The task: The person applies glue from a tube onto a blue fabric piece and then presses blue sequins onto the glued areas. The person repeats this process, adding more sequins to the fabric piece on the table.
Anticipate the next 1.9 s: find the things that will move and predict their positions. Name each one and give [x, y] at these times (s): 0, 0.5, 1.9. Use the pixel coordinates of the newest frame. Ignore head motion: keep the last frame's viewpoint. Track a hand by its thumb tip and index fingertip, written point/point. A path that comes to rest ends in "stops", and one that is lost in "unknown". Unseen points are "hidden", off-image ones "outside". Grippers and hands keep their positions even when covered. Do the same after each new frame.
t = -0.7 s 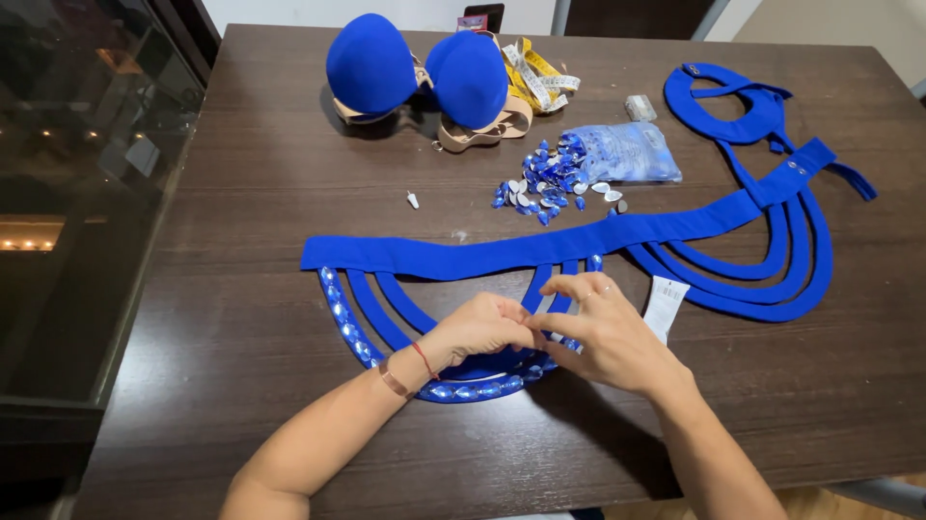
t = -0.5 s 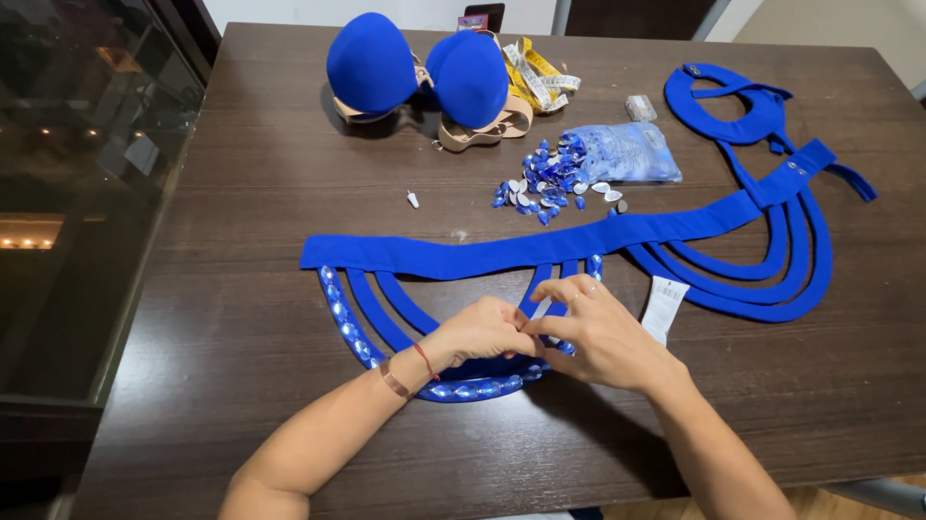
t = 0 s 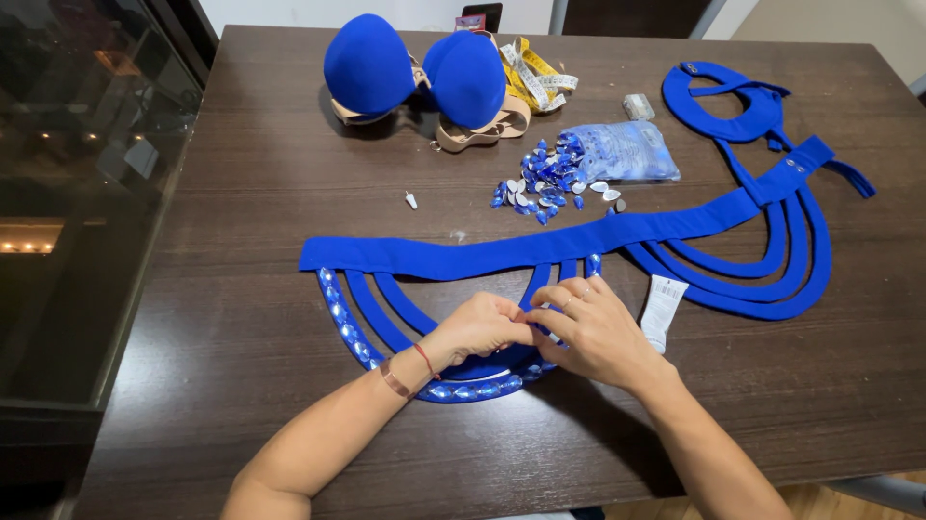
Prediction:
blue teardrop sequin: [530, 318] [591, 264] [586, 261]
left hand: [541, 341]/[528, 335] [524, 322]/[505, 321] [529, 346]/[508, 331]
right hand: [530, 330]/[531, 320] [588, 279]/[596, 259] [577, 274]/[581, 250]

